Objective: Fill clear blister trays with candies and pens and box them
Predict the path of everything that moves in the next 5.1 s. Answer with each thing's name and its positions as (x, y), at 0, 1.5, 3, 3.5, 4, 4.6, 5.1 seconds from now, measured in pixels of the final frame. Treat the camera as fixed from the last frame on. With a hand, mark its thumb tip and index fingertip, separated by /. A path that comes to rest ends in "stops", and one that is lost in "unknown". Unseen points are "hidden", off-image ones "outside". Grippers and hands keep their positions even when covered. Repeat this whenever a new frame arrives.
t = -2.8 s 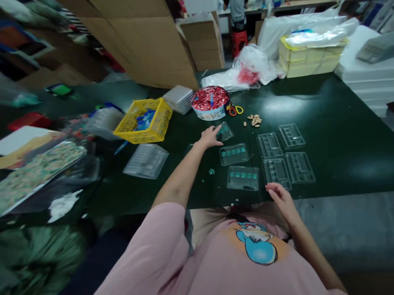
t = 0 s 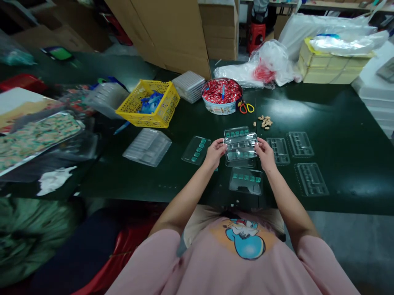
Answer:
clear blister tray: (241, 147) (275, 184) (279, 184) stops
bunch of red candy packets: hidden hidden hidden (244, 85) (276, 143) (259, 150) (268, 157)
red candy packet: hidden hidden hidden hidden (280, 155) (281, 143) (283, 145)
left hand: (229, 146)/(224, 141) (239, 177)/(242, 172) unknown
right hand: (255, 146)/(257, 139) (290, 174)/(288, 168) (307, 179)/(306, 174) (308, 171)/(303, 167) (283, 157)/(283, 151) (284, 145)/(281, 142) (277, 162)/(274, 155)

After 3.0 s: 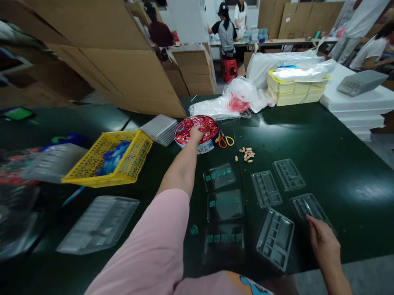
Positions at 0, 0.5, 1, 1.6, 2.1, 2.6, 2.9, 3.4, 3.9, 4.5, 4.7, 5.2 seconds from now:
bunch of red candy packets: hidden (218, 128) (264, 189) (246, 203) (258, 211) (256, 215) (263, 222) (278, 227) (284, 224) (284, 218) (271, 209) (250, 199)
red candy packet: hidden hidden (270, 203) (270, 179) (272, 182) stops
red candy packet: hidden hidden hidden hidden (266, 209) (288, 231) (289, 235) stops
red candy packet: hidden hidden hidden hidden hidden hidden hidden (316, 213) (313, 200) (316, 204) stops
red candy packet: hidden hidden hidden hidden hidden hidden hidden hidden hidden (293, 219) (283, 216) (293, 166)
right hand: (310, 226)/(307, 218) (309, 222)/(302, 214) (275, 207)/(274, 196) (274, 181)/(271, 178) (270, 215)/(265, 204) (293, 227)/(288, 222) (289, 225)/(286, 221) (329, 219)/(321, 209) (319, 199)/(313, 194) (302, 209)/(296, 203) (292, 209)/(286, 204) (297, 170)/(293, 167)

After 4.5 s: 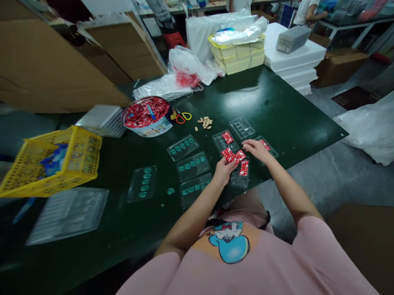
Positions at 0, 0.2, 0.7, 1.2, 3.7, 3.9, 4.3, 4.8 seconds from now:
bunch of red candy packets: (231, 156) (221, 153) (206, 154) hidden hidden hidden hidden hidden
red candy packet: (240, 156) (235, 158) (244, 124) stops
bunch of blue pens: hidden hidden hidden hidden outside outside (157, 181) (209, 220)
left hand: (238, 162)/(234, 157) (229, 156)/(227, 156) (209, 156)/(197, 149) (149, 119)/(144, 114) outside outside (162, 180)/(164, 172) (213, 230)/(219, 218)
right hand: (246, 147)/(242, 146) (238, 149)/(235, 149) (244, 124)/(242, 123) (236, 126)/(237, 125) unknown

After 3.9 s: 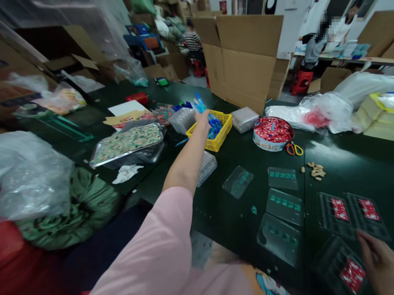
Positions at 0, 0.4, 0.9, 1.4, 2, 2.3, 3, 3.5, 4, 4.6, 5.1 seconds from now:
bunch of blue pens: (202, 109) (288, 210) outside outside (350, 280) (346, 289) (315, 265) (319, 277) (267, 254) (280, 254) (298, 245)
blue pen: hidden hidden outside outside outside (386, 271) stops
blue pen: hidden hidden hidden hidden hidden (348, 280) (334, 251) (339, 264) stops
blue pen: hidden hidden hidden hidden hidden hidden hidden (321, 265) (314, 205) (343, 214) (328, 208)
left hand: (209, 109)/(205, 108) (298, 217)/(293, 204) outside outside/(358, 290) outside/(359, 283) outside/(357, 291) (329, 274)/(323, 259) (337, 283)/(324, 265) (275, 243)/(270, 242) (290, 248)/(283, 238) (306, 243)/(303, 229)
right hand: (360, 241)/(356, 232) (320, 220)/(317, 201) outside outside (392, 268)/(385, 259) (359, 289)/(354, 265) (340, 244)/(346, 237) (326, 258)/(322, 244) (333, 210)/(333, 206) (356, 207)/(356, 203) (332, 197)/(330, 193)

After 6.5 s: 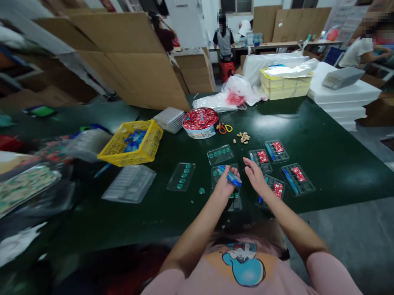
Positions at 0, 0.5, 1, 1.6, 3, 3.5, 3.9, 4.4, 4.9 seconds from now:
clear lid with green pieces: (231, 200) (231, 200) (231, 200) (231, 200) (231, 200) (224, 205) (229, 205) (235, 211) (230, 200)
bunch of blue pens: (230, 176) (202, 143) (102, 130) hidden hidden hidden hidden hidden hidden
left hand: (231, 166)/(231, 168) (207, 137)/(205, 136) (115, 133)/(107, 128) (201, 117)/(199, 118) (201, 198)/(201, 187) (212, 207)/(208, 197) (216, 208)/(212, 194) (222, 206)/(223, 198) (216, 197)/(215, 192)
right hand: (246, 167)/(243, 158) (231, 180)/(228, 172) (248, 184)/(247, 179) (252, 176)/(251, 171) (240, 201)/(237, 196) (238, 209)/(235, 200) (235, 216)/(226, 211) (240, 226)/(232, 223) (230, 215)/(226, 210)

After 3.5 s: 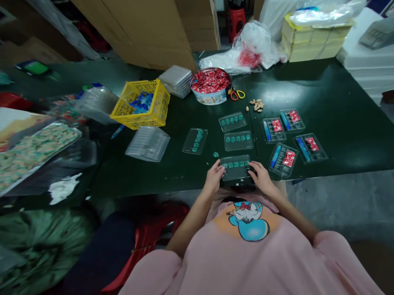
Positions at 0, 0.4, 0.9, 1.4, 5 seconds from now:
clear lid with green pieces: (236, 167) (242, 166) (247, 171) (241, 163) (220, 168)
metal tray of green and tan packets: (36, 154) (36, 154) hidden hidden (5, 164)
left hand: (226, 167)/(221, 159) (233, 166)/(227, 155) (238, 165)/(238, 159) (231, 158)/(229, 154) (23, 182)/(30, 181)
right hand: (251, 170)/(248, 163) (249, 175)/(241, 170) (254, 182)/(246, 180) (243, 175)/(239, 171) unknown

